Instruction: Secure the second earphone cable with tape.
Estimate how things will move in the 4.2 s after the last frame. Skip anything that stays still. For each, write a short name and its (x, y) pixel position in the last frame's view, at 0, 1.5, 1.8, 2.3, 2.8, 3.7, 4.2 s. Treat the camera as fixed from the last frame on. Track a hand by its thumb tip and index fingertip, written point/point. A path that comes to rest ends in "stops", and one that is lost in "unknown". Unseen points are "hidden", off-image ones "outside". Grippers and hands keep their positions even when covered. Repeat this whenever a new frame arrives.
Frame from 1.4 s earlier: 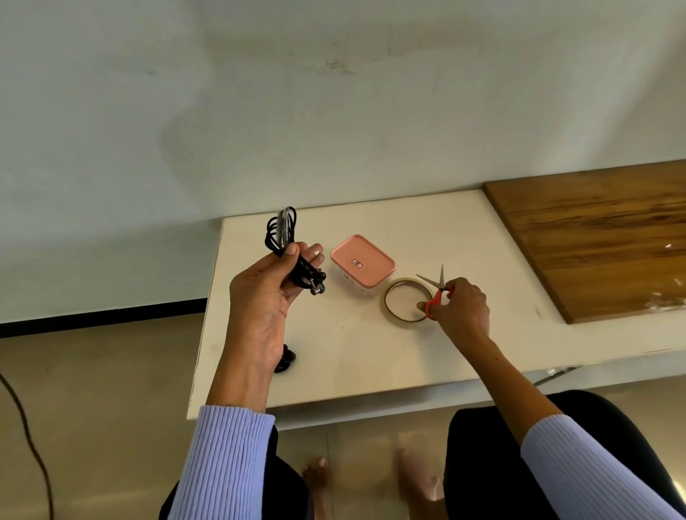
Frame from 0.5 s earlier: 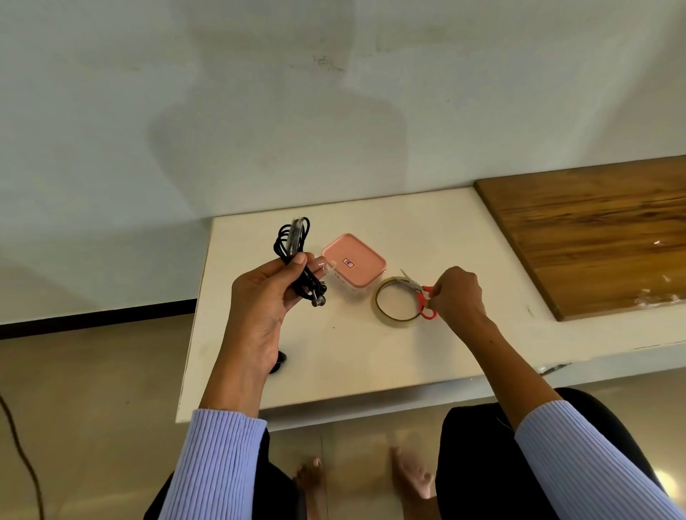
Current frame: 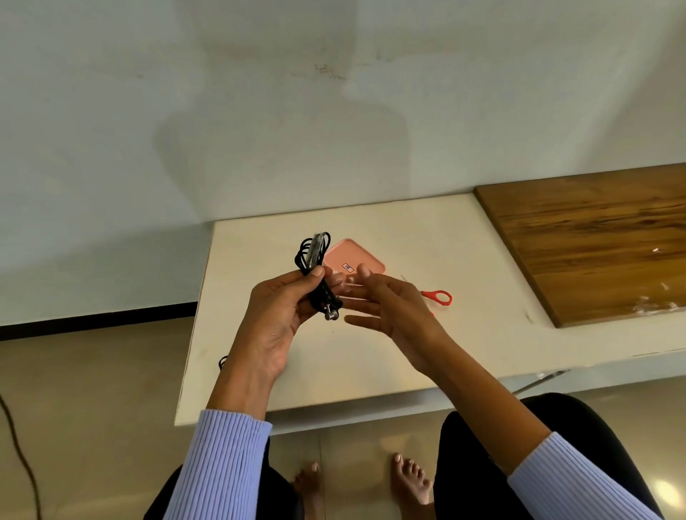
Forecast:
black coiled earphones: (318, 276) (297, 267) (297, 269) (314, 283) (331, 290) (330, 274) (341, 284)
left hand: (322, 271)/(335, 270) (301, 265)/(310, 261) (301, 268)/(311, 263) (314, 278)/(327, 282) (332, 286)/(343, 297) (319, 267)/(341, 278) (337, 274)/(338, 244)
right hand: (359, 270)/(342, 285) (348, 278)/(347, 272) (348, 273)/(335, 272) (335, 283)/(336, 282) (329, 289)/(331, 291) (345, 282)/(343, 280) (342, 286)/(329, 292)

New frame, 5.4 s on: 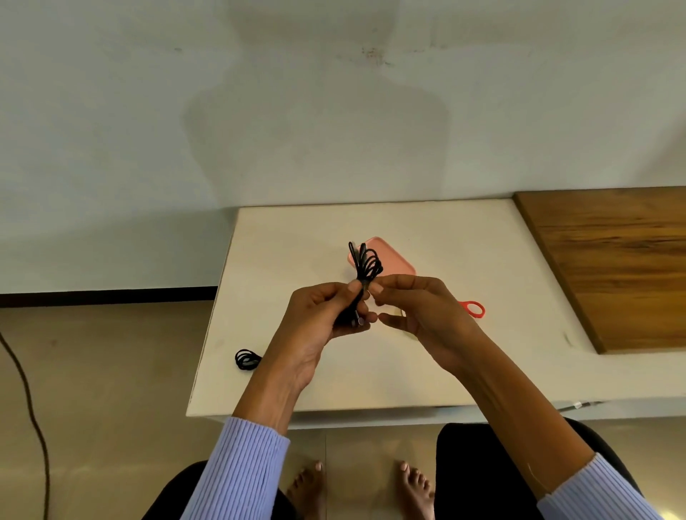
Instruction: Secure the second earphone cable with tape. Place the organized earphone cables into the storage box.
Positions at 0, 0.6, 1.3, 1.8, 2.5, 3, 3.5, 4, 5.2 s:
black coiled earphones: (361, 282) (375, 286) (379, 279) (375, 273) (377, 282) (376, 280) (360, 275) (357, 279) (259, 314)
pink box lid: (387, 258) (387, 258) (387, 258) (387, 258) (387, 258) (387, 258) (387, 258) (387, 258) (364, 260)
left hand: (358, 282)/(372, 295) (370, 283)/(387, 303) (371, 283)/(379, 293) (368, 278)/(382, 296) (367, 274)/(391, 299) (372, 275)/(388, 305) (362, 269)/(375, 301) (328, 274)/(334, 282) (284, 283)/(292, 286)
right hand: (373, 291)/(365, 288) (380, 292)/(369, 292) (384, 280)/(376, 288) (383, 284)/(375, 283) (379, 279)/(370, 290) (378, 285)/(375, 289) (369, 277)/(359, 280) (363, 279)/(356, 287) (354, 296)/(356, 262)

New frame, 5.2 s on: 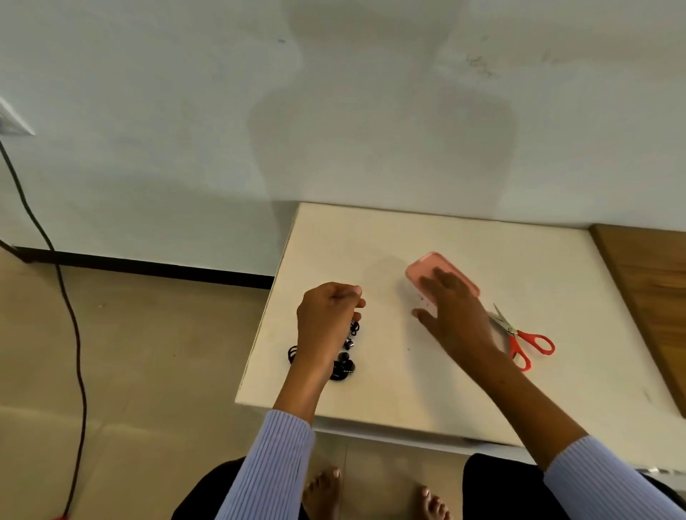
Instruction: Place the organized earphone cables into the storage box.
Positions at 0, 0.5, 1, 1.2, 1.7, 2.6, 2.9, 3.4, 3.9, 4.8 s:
black coiled earphones: (353, 331) (353, 331) (353, 331) (353, 331) (353, 331) (317, 312) (338, 278) (409, 329) (404, 338) hidden
black coiled earphones: (330, 365) (330, 365) (330, 365) (330, 365) (330, 365) (330, 365) (330, 365) (330, 365) (330, 362) (421, 342)
pink box lid: (439, 276) (408, 332) (410, 336) (411, 330) (434, 281) (413, 291) stops
clear plastic box: (434, 294) (404, 346) (406, 351) (400, 356) (411, 344) stops
left hand: (354, 287)/(362, 291) (392, 362)/(388, 298) (417, 370)/(388, 305) (407, 368)/(386, 307) (400, 372)/(390, 298) (311, 323)/(317, 323) (304, 327)/(313, 332) (299, 349)/(323, 342) (311, 362)/(334, 349) (418, 347)/(421, 318)
right hand: (415, 309)/(421, 275) (411, 384)/(407, 338) (428, 392)/(422, 343) (436, 396)/(426, 348) (446, 270)/(448, 265) (339, 319)/(335, 321) (353, 293)/(347, 284) (419, 338)/(407, 330) (411, 324)/(405, 322) (454, 303)/(450, 305)

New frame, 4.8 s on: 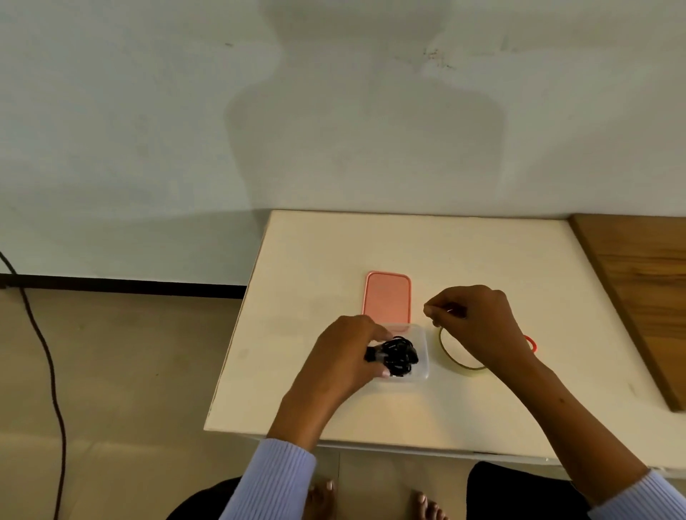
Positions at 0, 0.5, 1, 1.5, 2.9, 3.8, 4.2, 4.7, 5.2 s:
red-handled scissors: (530, 344) (530, 344) (530, 344) (530, 344) (530, 344) (530, 344) (530, 344) (530, 344) (470, 312)
pink box lid: (387, 300) (387, 298) (393, 279) (399, 322) (386, 345) (388, 338) (378, 320) (381, 302) (383, 300)
clear plastic box: (397, 355) (397, 355) (397, 355) (397, 355) (386, 355) (388, 348) (378, 330) (381, 318) (383, 312)
left hand: (392, 357)/(394, 326) (352, 325)/(354, 316) (342, 336)/(349, 329) (336, 306)/(340, 326) (348, 345)/(345, 338) (353, 316)/(359, 321) (352, 327)/(341, 325) (391, 338)/(395, 305) (394, 328)/(397, 304)
right hand: (428, 309)/(424, 310) (398, 323)/(389, 292) (406, 283)/(413, 294) (434, 324)/(431, 305) (419, 339)/(421, 347) (421, 308)/(406, 304) (410, 306)/(409, 304) (428, 307)/(425, 296) (479, 320)/(473, 308)

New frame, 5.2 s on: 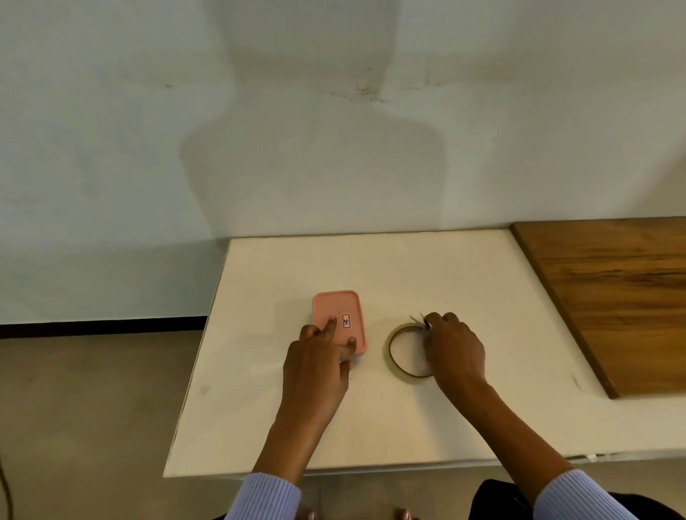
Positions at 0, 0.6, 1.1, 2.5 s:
red-handled scissors: (424, 325) (435, 329) (437, 333) (437, 336)
roll of clear tape: (411, 352) (394, 339) stops
right hand: (435, 330)/(429, 320) (429, 325)/(442, 319) (432, 343)/(441, 338) (430, 351)/(428, 344)

